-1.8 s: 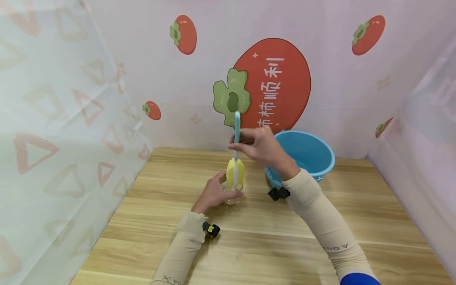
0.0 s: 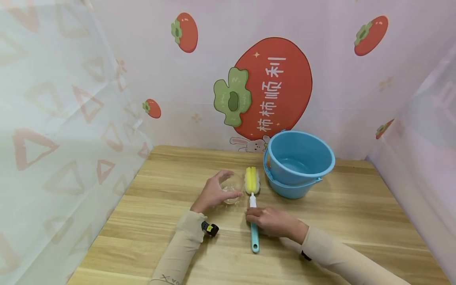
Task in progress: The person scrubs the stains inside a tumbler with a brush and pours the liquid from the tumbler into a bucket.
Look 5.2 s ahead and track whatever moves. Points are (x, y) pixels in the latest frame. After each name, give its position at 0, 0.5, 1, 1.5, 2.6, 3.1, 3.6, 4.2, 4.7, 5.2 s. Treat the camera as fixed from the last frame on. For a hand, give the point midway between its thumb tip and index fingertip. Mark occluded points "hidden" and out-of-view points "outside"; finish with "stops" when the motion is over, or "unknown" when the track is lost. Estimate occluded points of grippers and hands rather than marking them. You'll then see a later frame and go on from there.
clear glass tumbler: (232, 190) (232, 191) (232, 191) (231, 191) (232, 191) (232, 191) (233, 174) (242, 149) (256, 132) (265, 127)
left hand: (234, 184) (234, 184) (234, 184) (234, 185) (234, 185) (235, 185) (235, 168) (246, 143) (260, 128) (270, 128)
right hand: (247, 224) (261, 193) (301, 151) (314, 149) (318, 150) stops

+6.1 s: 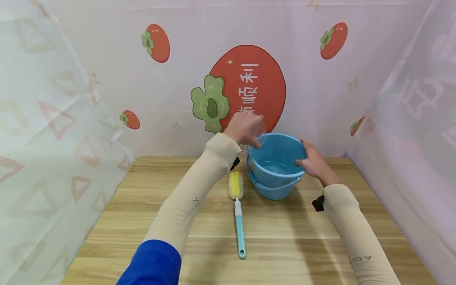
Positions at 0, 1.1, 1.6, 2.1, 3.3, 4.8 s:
clear glass tumbler: (255, 133) (258, 134) (255, 131) (250, 124) (244, 110) (218, 190)
left hand: (258, 136) (261, 139) (263, 137) (267, 128) (246, 108) (220, 187)

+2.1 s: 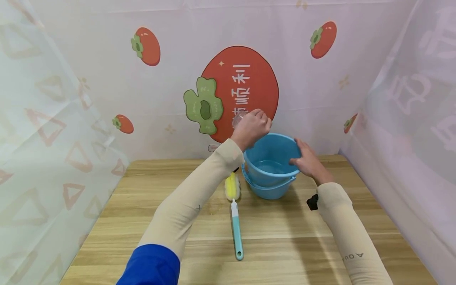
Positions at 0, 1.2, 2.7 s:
clear glass tumbler: (244, 124) (236, 111) (213, 192)
left hand: (260, 128) (238, 109) (215, 189)

